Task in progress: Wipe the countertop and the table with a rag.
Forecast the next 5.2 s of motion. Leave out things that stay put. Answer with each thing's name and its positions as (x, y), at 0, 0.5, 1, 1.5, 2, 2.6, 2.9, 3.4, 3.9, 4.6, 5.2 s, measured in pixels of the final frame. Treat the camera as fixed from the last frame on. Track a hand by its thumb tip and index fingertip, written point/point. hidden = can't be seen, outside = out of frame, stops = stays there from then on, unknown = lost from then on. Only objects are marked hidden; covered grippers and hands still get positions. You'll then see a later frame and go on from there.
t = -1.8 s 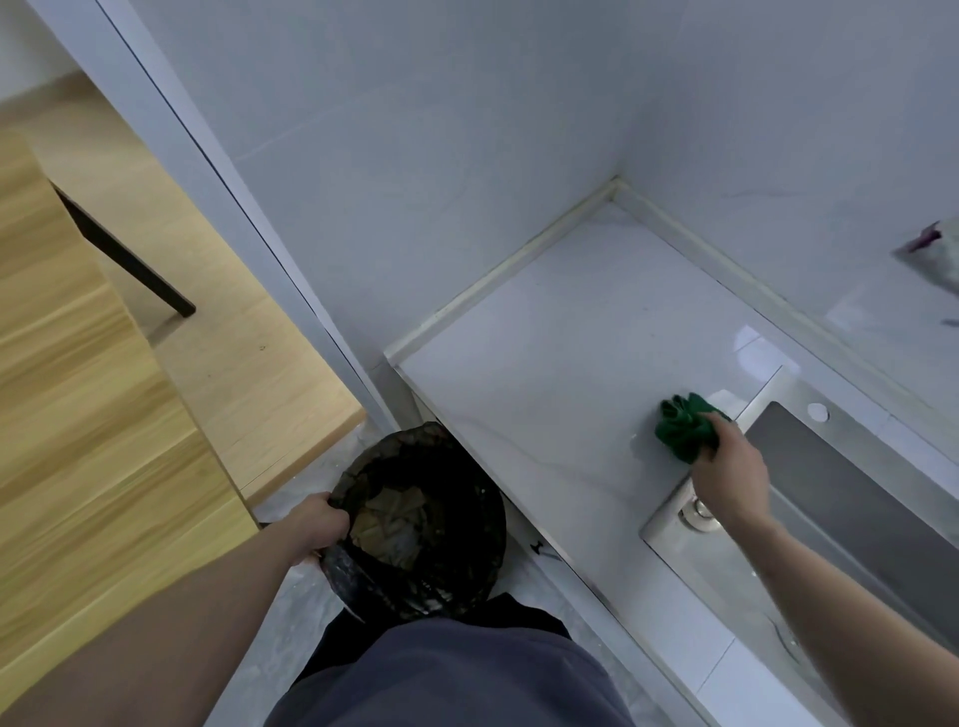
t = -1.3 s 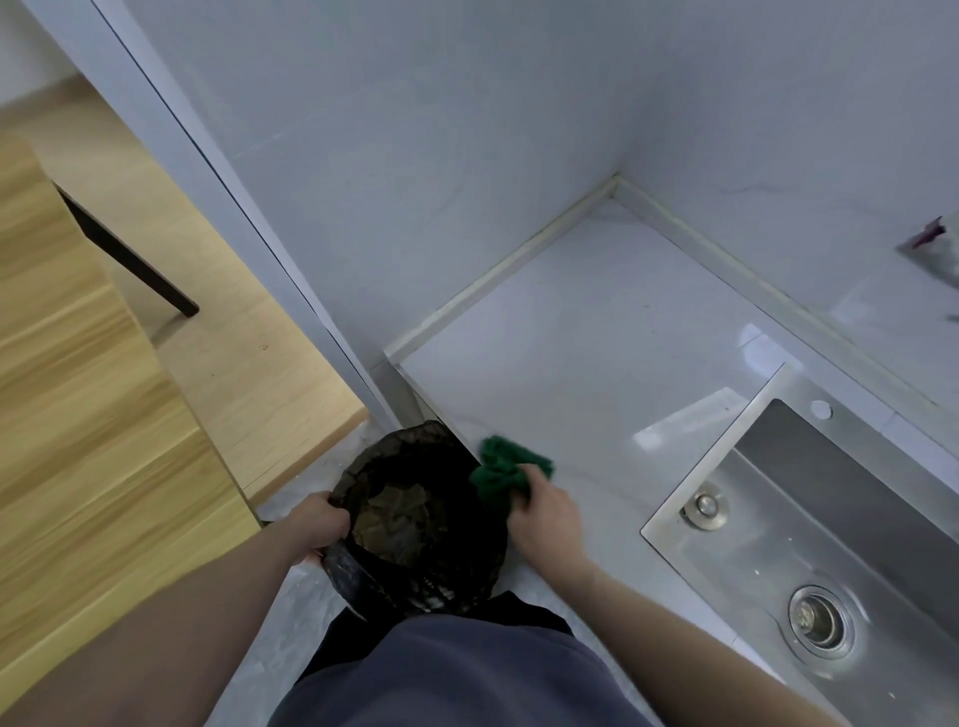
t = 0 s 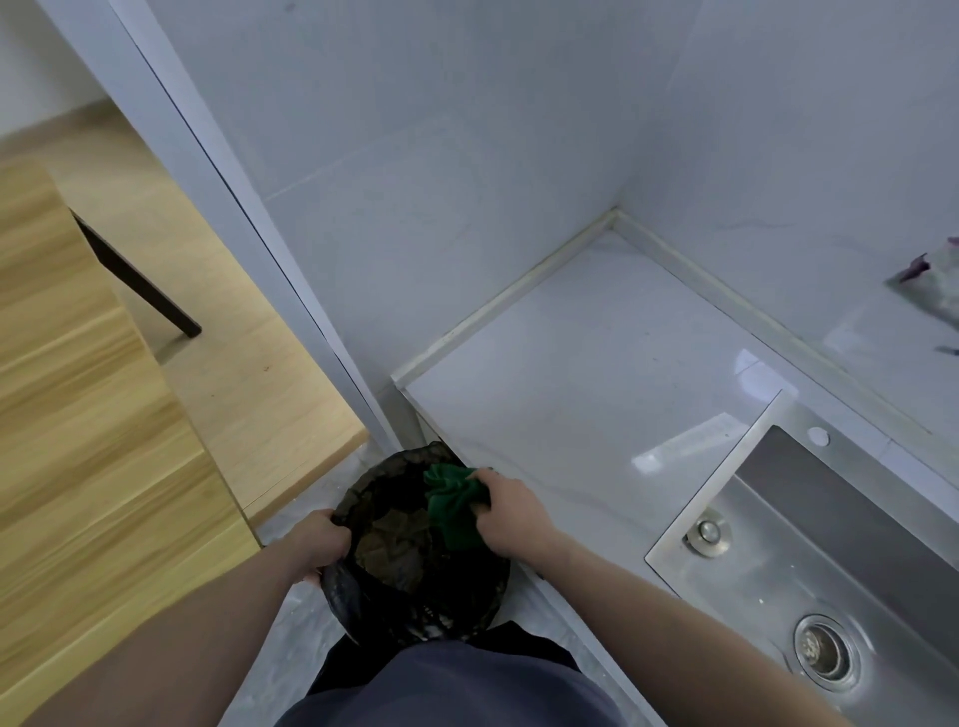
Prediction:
green rag: (454, 504) (663, 400) (710, 377) (637, 367) (432, 520) (641, 346) (664, 344) (630, 316) (590, 270) (481, 375) (479, 440)
trash bin with black liner: (415, 543) (410, 541) (410, 536) (412, 533) (404, 535) stops
left hand: (335, 548)/(347, 539) (337, 539)/(345, 533) (339, 536)/(345, 526) (337, 531)/(345, 522) (327, 537)/(338, 528) (320, 537)/(332, 527) (322, 539)/(334, 520) (318, 530)/(330, 513) (316, 545)/(333, 525) (312, 534)/(329, 515) (314, 541)/(330, 523)
right hand: (479, 503)/(467, 482) (686, 423)/(686, 409) (705, 388)/(714, 390) (643, 401)/(633, 369) (467, 525)/(438, 503) (662, 366)/(658, 334) (661, 366)/(665, 342) (612, 344)/(628, 311) (584, 297)/(585, 269) (498, 402)/(472, 374) (508, 457)/(484, 420)

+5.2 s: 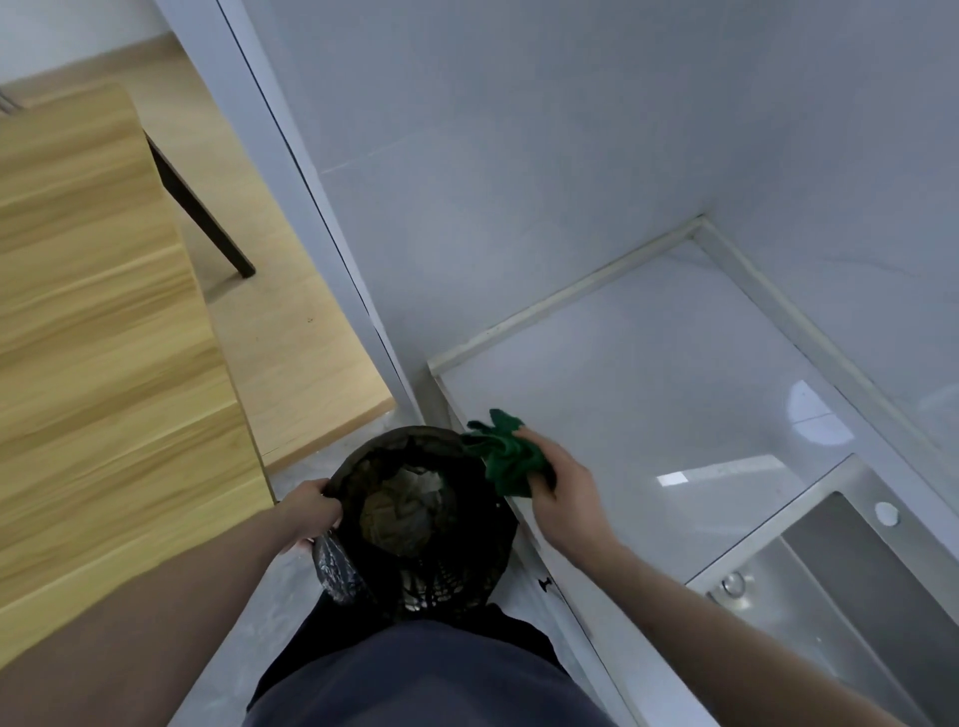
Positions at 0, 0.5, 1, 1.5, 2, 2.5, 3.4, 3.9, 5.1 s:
green rag: (508, 453) (735, 445) (461, 489) (739, 445) (713, 495) (455, 552) (619, 679) outside outside
trash bin with black liner: (415, 522) (418, 531) (416, 537) (421, 537) (424, 546) (434, 570) (465, 697) outside outside
left hand: (325, 518)/(344, 501) (330, 532)/(347, 512) (330, 543)/(344, 529) (331, 542)/(346, 524) (337, 558)/(352, 532) (350, 569)/(365, 547) (370, 671)/(392, 652) outside outside
right hand: (535, 477)/(517, 433) (727, 484)/(728, 448) (481, 513)/(461, 479) (757, 482)/(747, 439) (705, 534)/(712, 505) (479, 562)/(470, 534) (621, 721)/(623, 675) outside outside

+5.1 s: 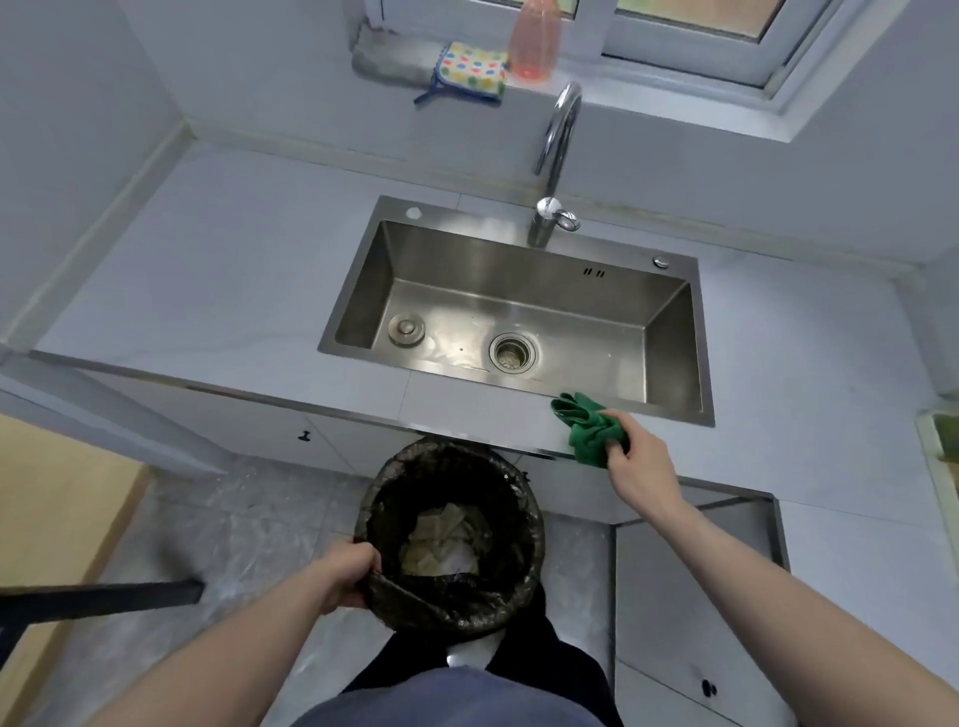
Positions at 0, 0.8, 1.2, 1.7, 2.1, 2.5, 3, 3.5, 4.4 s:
green rag: (589, 427) (792, 462) (825, 465) (715, 520) (847, 414) (896, 465) (780, 474) (746, 481) (786, 459)
trash bin with black liner: (451, 537) (583, 553) (633, 560) (661, 566) (657, 563) (663, 564) (685, 568) stops
left hand: (368, 579)/(380, 566) (514, 592)/(520, 580) (564, 596)/(569, 584) (595, 594)/(596, 582) (591, 594)/(592, 581) (603, 597)/(596, 585) (624, 598)/(621, 582) (622, 599)/(615, 583) (618, 598)/(611, 580)
right hand: (616, 443)/(599, 416) (832, 494)/(806, 455) (829, 499)/(813, 464) (751, 523)/(716, 496) (877, 437)/(862, 402) (907, 499)/(894, 472) (809, 512)/(776, 478) (779, 492)/(750, 464) (811, 463)/(792, 439)

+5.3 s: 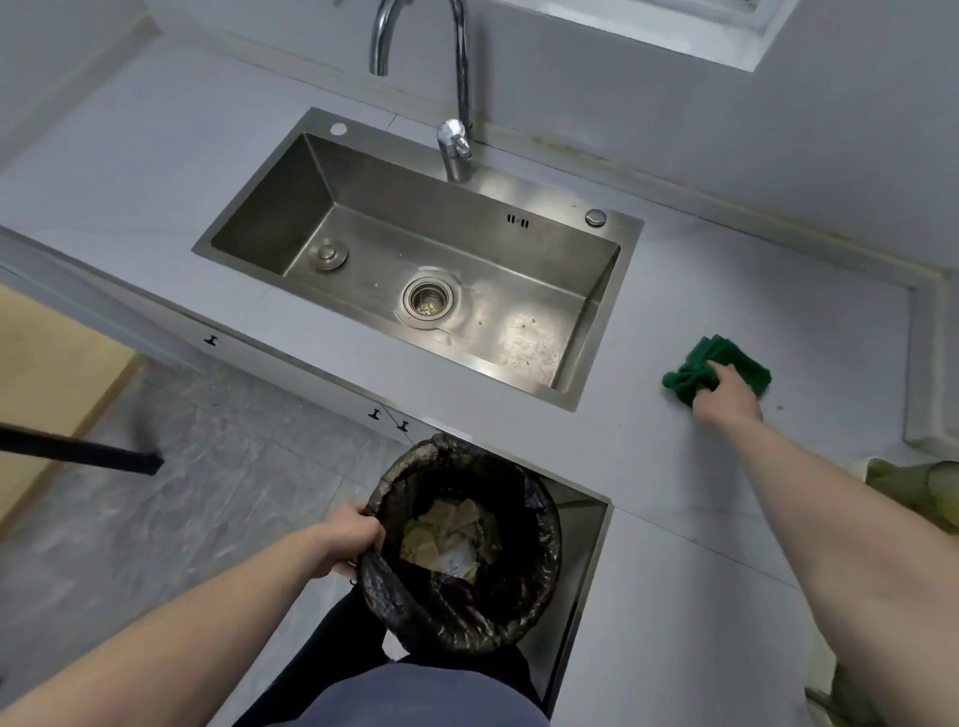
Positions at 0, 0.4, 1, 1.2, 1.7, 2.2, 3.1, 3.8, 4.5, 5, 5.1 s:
green rag: (715, 370) (641, 401) (488, 506) (589, 457) (670, 454) (476, 508) (683, 324) (612, 363) (568, 456) (802, 399) (795, 400)
right hand: (703, 394)/(709, 366) (644, 437)/(630, 400) (517, 512)/(493, 482) (615, 464)/(599, 434) (673, 498)/(667, 457) (508, 513)/(489, 485) (710, 340)/(704, 313) (622, 397)/(608, 370) (602, 465)/(583, 436) (825, 422)/(827, 388) (815, 423)/(820, 392)

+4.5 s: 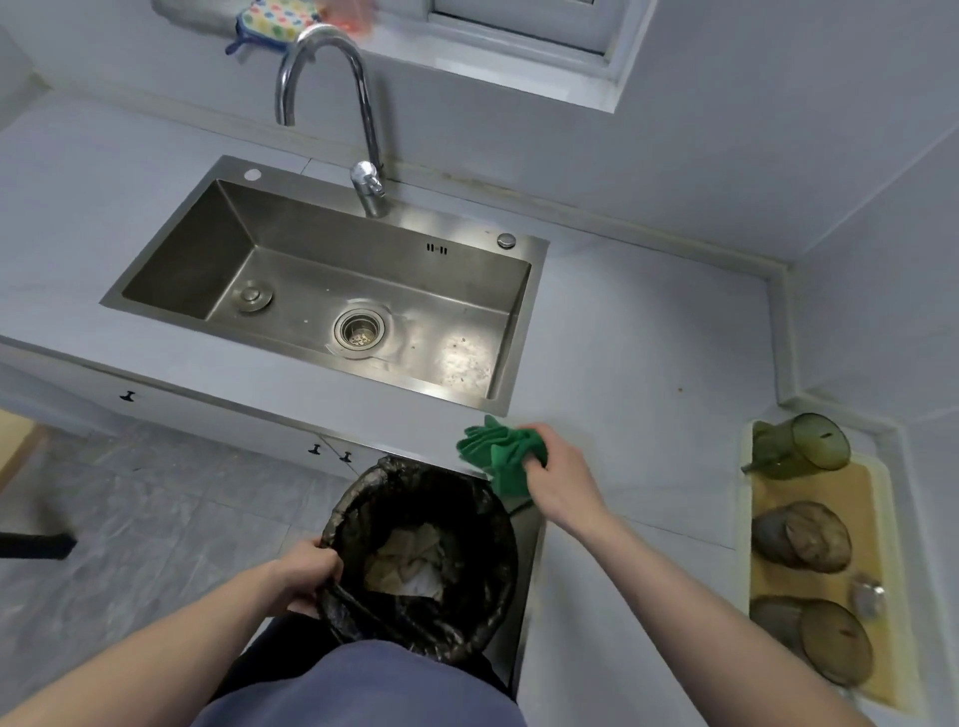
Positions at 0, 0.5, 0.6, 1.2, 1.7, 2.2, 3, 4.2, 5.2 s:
green rag: (502, 454) (694, 378) (690, 380) (671, 445) (617, 517) (536, 537) (439, 611) outside (464, 718)
trash bin with black liner: (420, 558) (420, 559) (417, 560) (421, 556) (435, 573) (432, 577) (389, 609) (409, 620) (403, 690)
left hand: (326, 579)/(341, 571) (328, 581)/(348, 566) (330, 580)/(348, 563) (331, 581)/(345, 567) (349, 571)/(366, 556) (346, 570)/(361, 562) (320, 563)/(337, 557) (324, 579)/(339, 579) (326, 630)/(342, 631)
right hand: (532, 457)/(514, 434) (713, 395)/(712, 366) (707, 397)/(708, 371) (668, 473)/(673, 441) (611, 535)/(617, 519) (554, 542)/(552, 529) (454, 640)/(460, 613) outside outside/(493, 709)

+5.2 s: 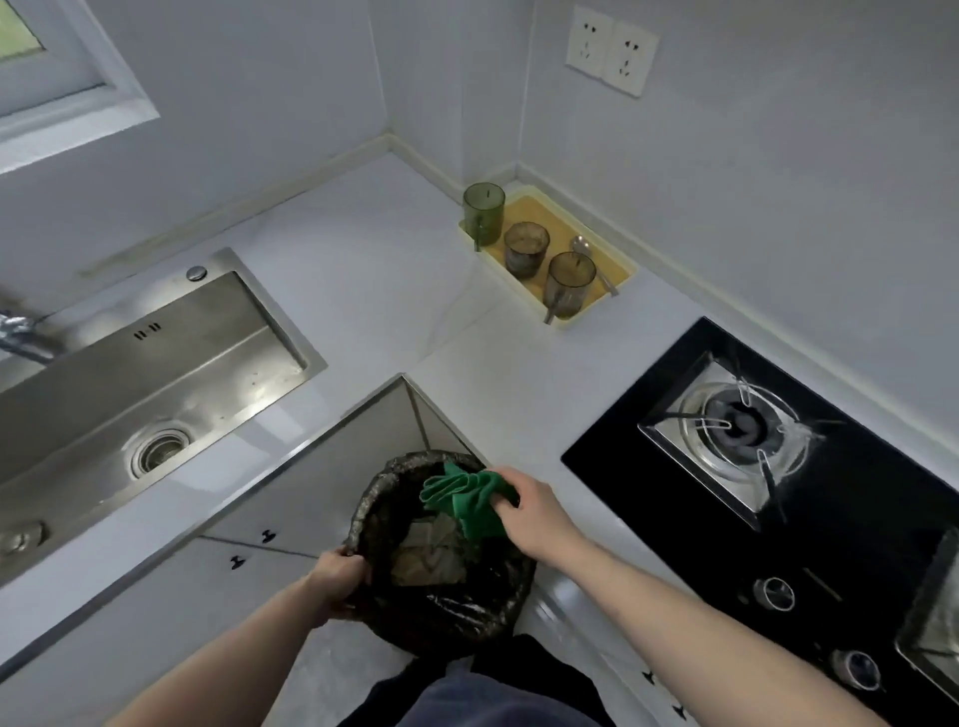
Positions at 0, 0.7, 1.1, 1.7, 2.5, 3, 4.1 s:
green rag: (469, 499) (673, 636) outside outside outside (609, 632) (336, 306)
trash bin with black liner: (441, 552) (494, 663) outside outside outside outside (330, 546)
left hand: (358, 586)/(370, 577) (402, 661)/(417, 643) outside outside outside outside (254, 632)/(266, 615)
right hand: (493, 495)/(477, 477) (698, 699)/(690, 636) outside outside outside (647, 645)/(623, 602) (364, 302)/(343, 291)

